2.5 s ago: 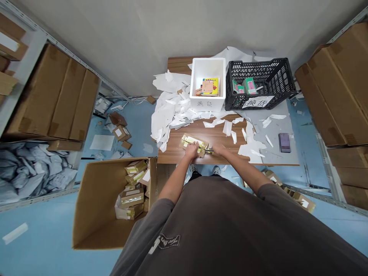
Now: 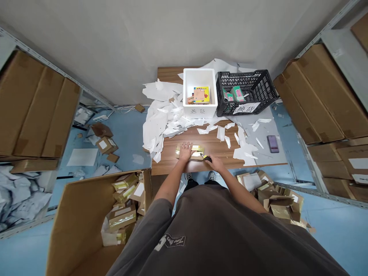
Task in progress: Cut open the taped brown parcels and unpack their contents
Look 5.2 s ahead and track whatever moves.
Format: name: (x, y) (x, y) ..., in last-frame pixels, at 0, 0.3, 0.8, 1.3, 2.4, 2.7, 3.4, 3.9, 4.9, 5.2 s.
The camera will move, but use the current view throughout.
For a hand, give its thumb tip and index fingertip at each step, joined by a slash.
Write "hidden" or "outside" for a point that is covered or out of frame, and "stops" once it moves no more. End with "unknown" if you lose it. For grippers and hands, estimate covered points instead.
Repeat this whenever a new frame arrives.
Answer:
yellow and black utility knife: (208, 159) (207, 156) (215, 158) (208, 156) (208, 160) (206, 157) (204, 157) (196, 147) (203, 161) (205, 161)
left hand: (195, 153)/(193, 144) (196, 154)/(193, 145) (196, 152)/(193, 145) (195, 150)/(193, 145) (193, 160)/(186, 154) (187, 159)/(187, 159) (184, 150)/(179, 144) (191, 158)/(185, 140) stops
right hand: (206, 160)/(208, 158) (207, 159)/(209, 157) (215, 159)/(217, 157) (203, 156)/(208, 156) (204, 159)/(202, 156) (201, 154)/(199, 152) (199, 155)/(197, 151) (190, 142)/(192, 142) (195, 167)/(199, 162) (201, 165)/(203, 164)

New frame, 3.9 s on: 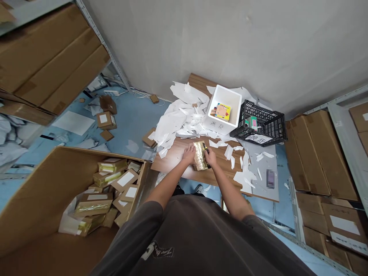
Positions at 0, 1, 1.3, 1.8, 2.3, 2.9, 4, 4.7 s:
yellow and black utility knife: (207, 156) (208, 172) (210, 173) (215, 164) (217, 167) (215, 170) (211, 169) (231, 170)
left hand: (197, 166)/(196, 146) (195, 167)/(196, 147) (195, 166)/(197, 147) (200, 168)/(207, 163) (201, 170)/(204, 161) (201, 170)/(203, 162) (203, 160)/(203, 151) (202, 159)/(202, 153)
right hand: (203, 150)/(204, 151) (199, 175)/(203, 171) (205, 176)/(207, 175) (209, 161)/(213, 161) (213, 159)/(213, 162) (212, 166)/(212, 170) (211, 170)/(211, 169) (228, 169)/(229, 170)

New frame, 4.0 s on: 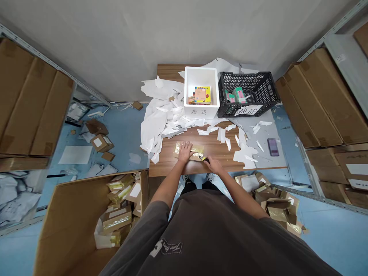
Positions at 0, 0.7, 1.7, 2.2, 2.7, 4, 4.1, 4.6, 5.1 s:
yellow and black utility knife: (205, 159) (226, 153) (212, 156) (208, 147) (206, 156) (208, 158) (208, 158) (216, 158) (209, 158)
left hand: (195, 153)/(193, 144) (194, 153)/(193, 146) (196, 159)/(201, 158) (197, 167)/(197, 154) (196, 167)/(196, 152) (192, 165)/(198, 152) (192, 165)/(198, 153) (195, 162)/(195, 151) (194, 155)/(189, 146)
right hand: (205, 161)/(206, 159) (223, 153)/(224, 154) (204, 157)/(210, 156) (203, 148)/(206, 147) (206, 159)/(206, 159) unknown

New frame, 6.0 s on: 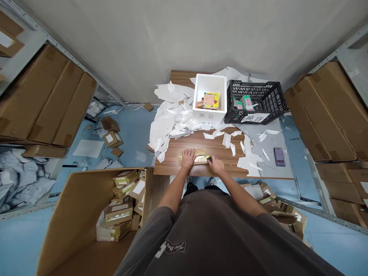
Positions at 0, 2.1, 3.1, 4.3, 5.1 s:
taped brown cardboard parcel: (194, 158) (181, 154) (185, 157) (184, 155) (175, 153)
yellow and black utility knife: (209, 159) (234, 163) stops
green and pink product box: hidden (183, 153) (182, 157) (183, 151) (209, 156)
left hand: (197, 156)/(195, 150) (180, 160)/(183, 158) (184, 172)/(181, 158) (185, 170)/(175, 156) (176, 166)/(169, 154)

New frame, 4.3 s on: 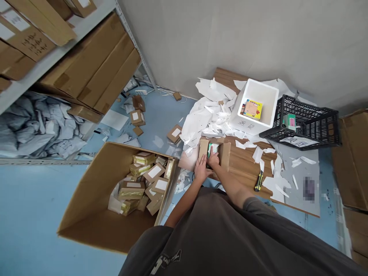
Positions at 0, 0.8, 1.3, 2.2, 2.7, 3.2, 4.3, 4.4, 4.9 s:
green and pink product box: (213, 152) (238, 164) (238, 164) (239, 166) (240, 167) (242, 168) (241, 168) (242, 168) (246, 166)
light blue bottle with silver cap: hidden hidden hidden hidden (239, 165) (241, 166) (241, 164) (243, 165) (269, 163)
left hand: (212, 172)/(206, 155) (207, 165)/(204, 152) unknown
right hand: (206, 157)/(214, 146) (234, 169)/(243, 158) (239, 174)/(240, 167) (242, 172)/(244, 161) (237, 171)/(239, 160) (243, 168)/(244, 160) (242, 171)/(239, 161) (244, 172)/(241, 163) (273, 166)/(275, 156)

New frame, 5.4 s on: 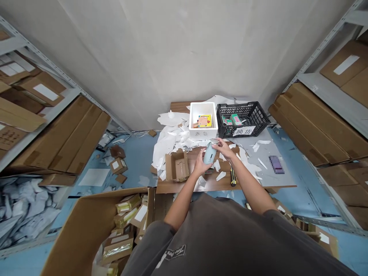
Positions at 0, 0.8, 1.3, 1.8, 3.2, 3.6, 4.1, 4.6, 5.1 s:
light blue bottle with silver cap: (210, 153) (212, 148) (210, 146) (210, 146) (209, 152) (210, 159) (208, 157) (211, 162) (210, 164)
left hand: (214, 164)/(205, 148) (215, 164)/(205, 143) (215, 165)/(202, 141) (216, 164)/(204, 141) (213, 167)/(203, 146) (208, 154)/(207, 143) (207, 158)/(207, 148) (210, 167)/(213, 156) (209, 164)/(207, 159)
right hand: (212, 148)/(212, 141) (211, 158)/(216, 139) (208, 159)/(215, 139) (208, 158)/(214, 140) (209, 162)/(212, 146) (210, 168)/(210, 152) (211, 172)/(212, 158) (208, 170)/(209, 160) (209, 171)/(210, 160)

